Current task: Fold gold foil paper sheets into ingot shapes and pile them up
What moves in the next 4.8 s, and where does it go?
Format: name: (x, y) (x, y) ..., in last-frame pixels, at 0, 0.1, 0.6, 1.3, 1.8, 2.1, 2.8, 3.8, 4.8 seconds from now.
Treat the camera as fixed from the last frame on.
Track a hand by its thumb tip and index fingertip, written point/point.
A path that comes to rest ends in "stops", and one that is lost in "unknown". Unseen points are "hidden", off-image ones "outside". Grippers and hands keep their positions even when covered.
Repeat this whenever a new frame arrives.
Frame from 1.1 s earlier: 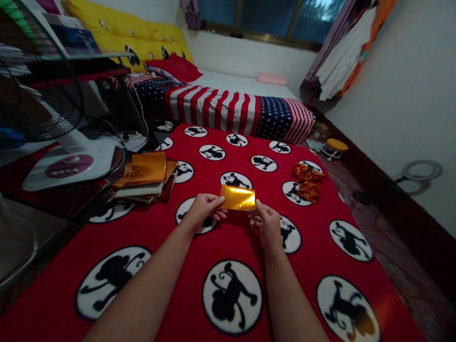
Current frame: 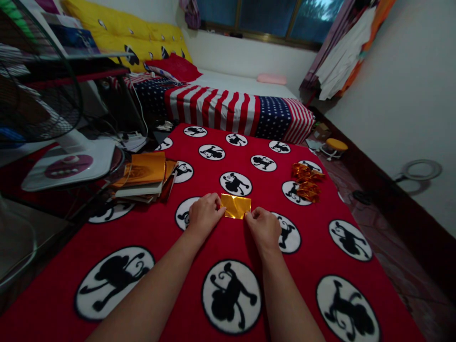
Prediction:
gold foil paper sheet: (236, 206) (237, 206) (242, 206) (235, 207) (237, 208) (238, 207) (245, 206) (240, 209) (234, 202)
left hand: (223, 208)/(220, 206) (224, 207)/(226, 200) (228, 209)/(236, 210) (229, 208)/(239, 206) (244, 216)/(242, 199) (231, 214)/(235, 198) (231, 214)/(235, 199) (231, 215)/(235, 196) (225, 199)/(222, 183)
right hand: (249, 213)/(251, 220) (250, 212)/(252, 218) (229, 213)/(228, 193) (233, 215)/(243, 198) (233, 217)/(240, 199) (242, 211)/(243, 195) (224, 213)/(238, 196) (269, 206)/(269, 195) (259, 206)/(259, 192)

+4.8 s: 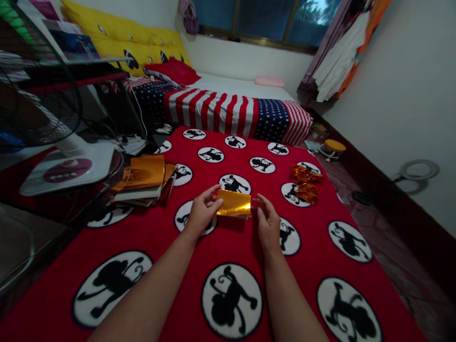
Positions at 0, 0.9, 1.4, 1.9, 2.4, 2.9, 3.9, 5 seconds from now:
gold foil paper sheet: (234, 204) (232, 208) (242, 205) (235, 198) (236, 198) (238, 196) (237, 197) (240, 195)
left hand: (224, 201)/(221, 186) (224, 199)/(225, 191) (236, 213)/(234, 212) (234, 207)/(229, 215) (235, 207)/(230, 216) (236, 208)/(232, 210) (235, 210)/(230, 212) (239, 211)/(235, 209)
right hand: (259, 208)/(258, 194) (244, 214)/(243, 204) (249, 209)/(248, 204) (244, 211)/(244, 209) (246, 210)/(246, 215) (246, 210)/(245, 217) (244, 211)/(244, 218) (247, 209)/(245, 213)

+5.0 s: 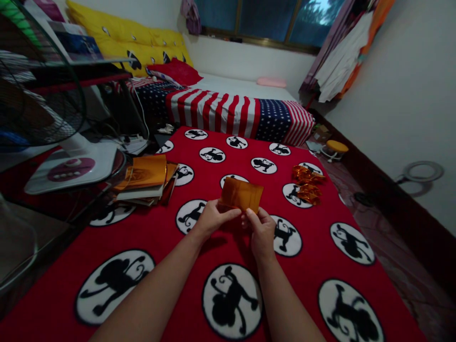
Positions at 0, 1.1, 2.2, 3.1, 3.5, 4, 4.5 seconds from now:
gold foil paper sheet: (242, 196) (241, 201) (236, 210) (232, 202) (236, 211) (236, 217) (235, 221)
left hand: (240, 211)/(237, 209) (216, 190)/(231, 200) (228, 205)/(228, 196) (211, 208)/(226, 204) (226, 226)/(232, 227) (227, 230)/(232, 228) (227, 234)/(230, 235)
right hand: (248, 210)/(247, 214) (249, 210)/(248, 213) (260, 211)/(254, 207) (247, 218)/(243, 219) (249, 227)/(244, 227) (247, 235)/(243, 237) (252, 237)/(248, 242)

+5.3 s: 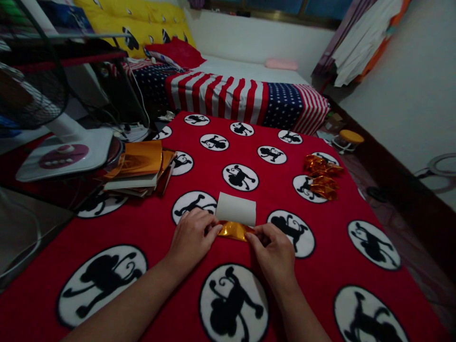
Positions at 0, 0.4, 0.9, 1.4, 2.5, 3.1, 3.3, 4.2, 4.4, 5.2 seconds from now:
left hand: (219, 225)/(217, 229) (218, 224)/(213, 231) (220, 228)/(214, 230) (216, 230)/(213, 234) (214, 225)/(207, 236) (214, 225)/(208, 235) (213, 225)/(208, 235) (213, 227)/(206, 221) (213, 228)/(208, 221) (217, 231)/(230, 232)
right hand: (251, 233)/(253, 238) (252, 234)/(254, 239) (253, 233)/(254, 239) (248, 238)/(255, 246) (249, 231)/(255, 243) (248, 231)/(254, 243) (247, 231)/(257, 245) (248, 231)/(253, 228) (248, 231)/(252, 230) (248, 232)/(246, 226)

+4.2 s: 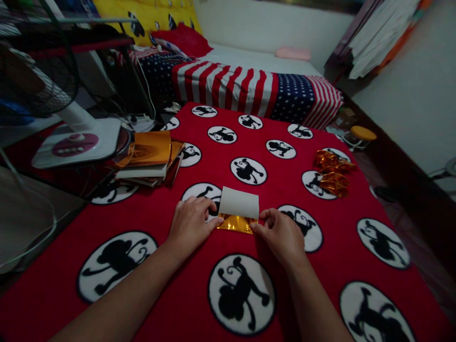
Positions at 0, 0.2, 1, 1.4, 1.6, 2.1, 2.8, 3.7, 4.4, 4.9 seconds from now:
left hand: (221, 219)/(215, 213) (221, 220)/(217, 212) (226, 222)/(239, 224) (229, 226)/(241, 228) (229, 228)/(241, 228) (232, 225)/(238, 222) (229, 227)/(227, 211) (228, 221)/(224, 227) (222, 217)/(215, 222) (222, 217)/(215, 222)
right hand: (255, 224)/(261, 221) (255, 224)/(260, 223) (256, 225)/(254, 218) (258, 233)/(251, 227) (257, 233)/(252, 231) (256, 226)/(256, 225) (257, 228)/(255, 230) (252, 228)/(257, 236) (254, 227)/(257, 235) (256, 226)/(259, 237)

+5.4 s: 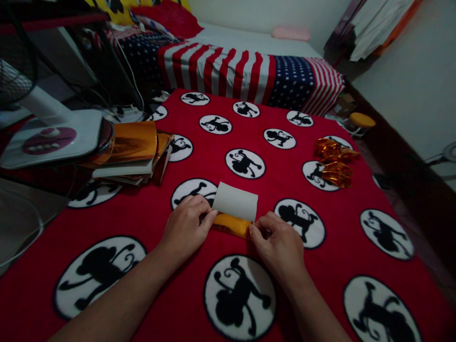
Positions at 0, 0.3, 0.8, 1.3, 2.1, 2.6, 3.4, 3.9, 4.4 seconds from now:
gold foil paper sheet: (234, 208) (235, 209) (236, 211) (242, 198) stops
left hand: (214, 210)/(211, 220) (213, 212)/(210, 220) (214, 212)/(209, 218) (217, 206)/(216, 208) (228, 210)/(229, 215) (225, 210)/(225, 216) (224, 209)/(220, 216) (223, 209)/(220, 216) (222, 210)/(219, 212)
right hand: (254, 225)/(258, 238) (253, 227)/(256, 237) (252, 233)/(255, 241) (264, 215)/(264, 220) (265, 216)/(267, 224) (264, 216)/(267, 224) (265, 216)/(267, 224) (265, 216)/(267, 223) (265, 216)/(267, 218)

